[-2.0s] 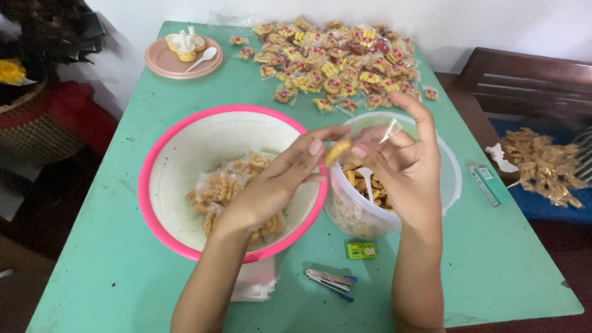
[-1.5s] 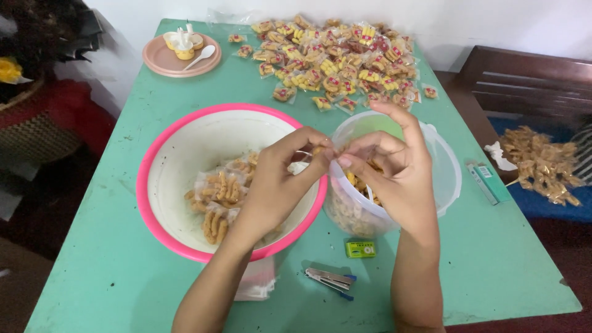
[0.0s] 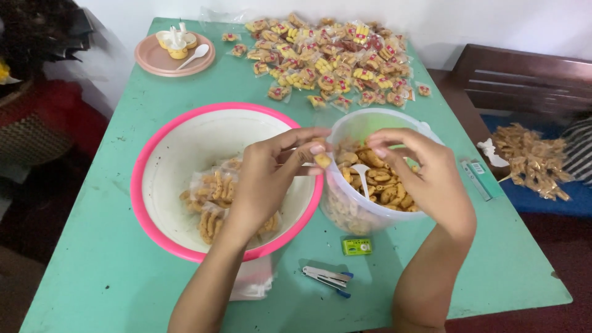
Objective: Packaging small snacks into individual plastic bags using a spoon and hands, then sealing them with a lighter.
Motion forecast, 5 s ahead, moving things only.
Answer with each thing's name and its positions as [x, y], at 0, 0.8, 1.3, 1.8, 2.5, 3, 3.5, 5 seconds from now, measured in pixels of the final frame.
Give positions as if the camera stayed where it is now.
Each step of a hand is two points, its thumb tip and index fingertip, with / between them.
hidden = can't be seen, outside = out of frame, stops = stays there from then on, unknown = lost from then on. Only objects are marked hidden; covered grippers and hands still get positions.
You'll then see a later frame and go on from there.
small clear plastic snack bag: [324, 153] [341, 152] [343, 152] stops
white plastic spoon: [364, 179] [373, 171] [400, 163] [397, 170] [390, 168] [386, 174] [385, 163] [383, 175]
left hand: [315, 144]/[331, 132] [343, 171]/[341, 146] stops
right hand: [381, 148]/[369, 141] [363, 181]/[359, 183] [403, 152]/[400, 155] [404, 164]/[412, 172] [416, 159]/[406, 160] [400, 162]/[392, 163] [408, 150]/[399, 147] [396, 151]/[387, 158]

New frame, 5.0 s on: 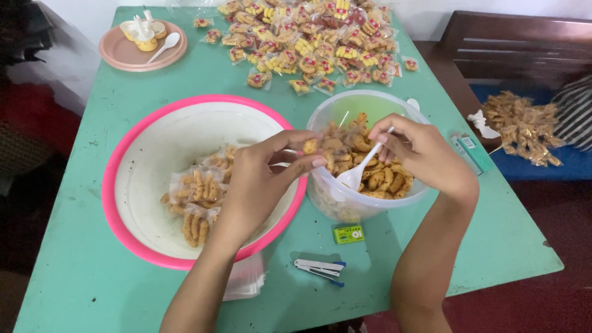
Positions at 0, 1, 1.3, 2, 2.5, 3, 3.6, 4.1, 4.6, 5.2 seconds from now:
white plastic spoon: [364, 165] [384, 168] [384, 166] [376, 169] [385, 183] [367, 171] [362, 164] [372, 180] [362, 163] [363, 151]
right hand: [380, 134]/[372, 143] [420, 145]/[387, 140] [401, 135]/[385, 126] [394, 142]/[381, 143] [410, 176]/[400, 175] [384, 153]/[377, 152] [387, 143]/[377, 141] [398, 171]/[384, 170] [387, 146]/[376, 142] [394, 131]/[383, 128]

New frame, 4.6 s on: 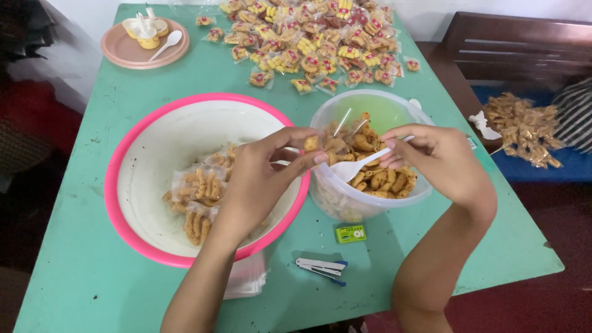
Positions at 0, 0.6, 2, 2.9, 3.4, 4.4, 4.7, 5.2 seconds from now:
small clear plastic snack bag: [327, 138] [323, 140] [317, 167] [319, 162] [318, 157] [315, 153] [307, 147] [305, 140]
white plastic spoon: [364, 162] [366, 150] [378, 119] [370, 122] [369, 124] [368, 118] [364, 112] [389, 92]
curved golden snack piece: hidden [338, 170] [342, 128] [330, 131] [328, 133] [318, 134] [312, 130] [312, 137]
left hand: [324, 155]/[323, 136] [317, 159]/[317, 137] [308, 182]/[308, 183] [317, 182]/[313, 173] [317, 180]/[312, 158] [308, 168]/[311, 156] [307, 163]/[307, 148] [303, 159]/[305, 141]
right hand: [390, 145]/[379, 141] [398, 131]/[387, 127] [423, 105]/[415, 102] [413, 109]/[405, 102] [411, 110]/[405, 104] [416, 112]/[413, 105] [419, 109]/[416, 102] [461, 100]/[504, 84]

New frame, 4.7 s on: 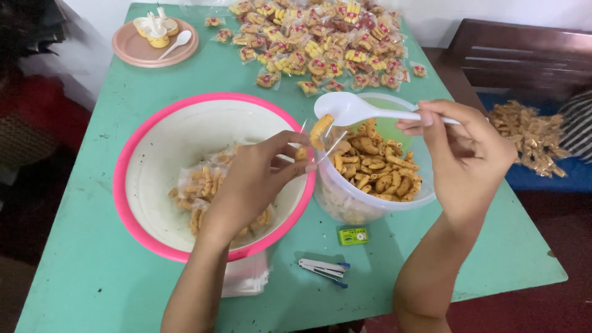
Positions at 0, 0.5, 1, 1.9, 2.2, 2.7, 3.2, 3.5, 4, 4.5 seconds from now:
small clear plastic snack bag: [314, 147] [313, 140] [305, 136] [302, 131] [311, 139] [321, 160] [331, 165] [326, 157] [323, 146] [321, 149]
white plastic spoon: [375, 112] [401, 92] [350, 135] [338, 164] [338, 171] stops
curved golden snack piece: [320, 130] [320, 137] [314, 132] [309, 126] [318, 135] [326, 152] [334, 157] [324, 147] [311, 149] [315, 138]
left hand: [314, 163]/[314, 148] [311, 159]/[313, 141] [306, 154]/[306, 142] [314, 149]/[309, 138] [318, 161]/[316, 146] [325, 165]/[329, 153] [339, 176]/[338, 160] [333, 155]/[328, 149] [328, 155]/[325, 154] [323, 146]/[324, 122]
right hand: [426, 112]/[424, 106] [469, 103]/[512, 89] [378, 129]/[372, 128] [354, 167]/[350, 163] [346, 149]/[344, 119] [328, 147]/[328, 140] [333, 153]/[337, 144] [334, 152]/[340, 114] [333, 146]/[344, 115] [335, 148]/[345, 111]

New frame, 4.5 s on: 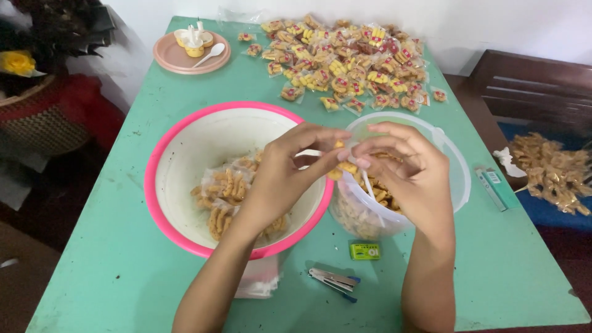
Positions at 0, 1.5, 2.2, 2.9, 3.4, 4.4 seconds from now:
small clear plastic snack bag: [344, 159] [346, 162] [341, 160] [326, 152] [327, 150] [343, 158]
white plastic spoon: [365, 179] [365, 179] [365, 179] [365, 169] [393, 144] [424, 175]
left hand: [347, 156]/[350, 134] [351, 178]/[351, 140] [349, 175]/[350, 141] [337, 162]/[340, 142] [337, 162]/[342, 135] [351, 170]/[358, 146]
right hand: [357, 160]/[370, 125] [363, 163]/[375, 137] [391, 146]/[387, 128] [375, 203]/[382, 199] [410, 166]/[401, 159] [440, 157]/[422, 169]

